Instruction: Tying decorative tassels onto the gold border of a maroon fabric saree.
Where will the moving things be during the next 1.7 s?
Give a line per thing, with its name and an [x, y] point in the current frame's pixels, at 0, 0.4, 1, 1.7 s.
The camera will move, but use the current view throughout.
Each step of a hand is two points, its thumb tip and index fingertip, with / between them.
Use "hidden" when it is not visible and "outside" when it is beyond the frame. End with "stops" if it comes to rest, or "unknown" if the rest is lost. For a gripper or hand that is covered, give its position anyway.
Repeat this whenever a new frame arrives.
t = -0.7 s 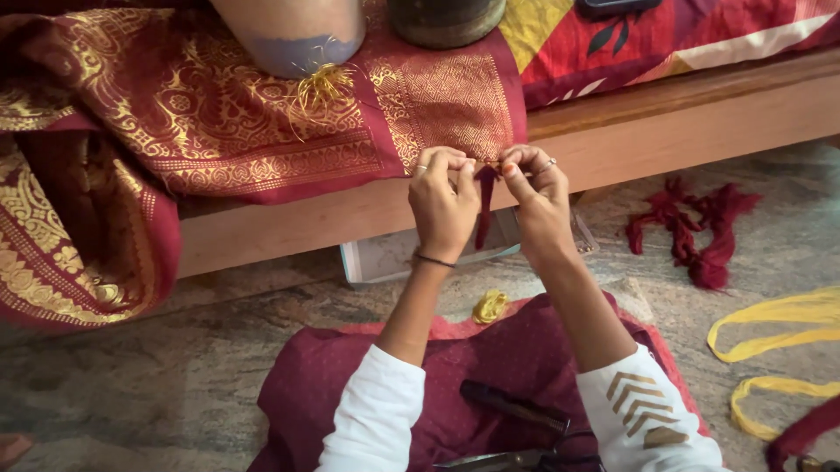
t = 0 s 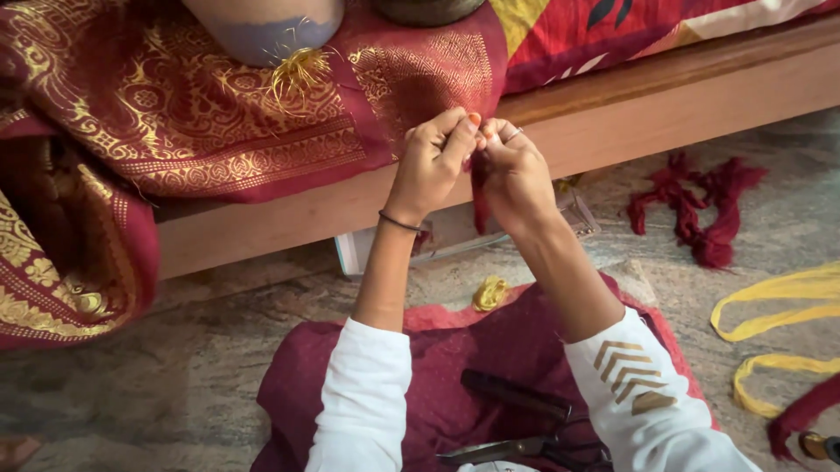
black-handled metal scissors: [538, 447] [538, 447] [563, 446] [586, 405]
left hand: [472, 118]/[476, 138] [462, 150]/[461, 128] [481, 155]/[471, 165] [463, 150]/[464, 149]
right hand: [486, 131]/[487, 131] [506, 220]/[502, 212] [607, 463]/[572, 433] [622, 423]/[614, 400]

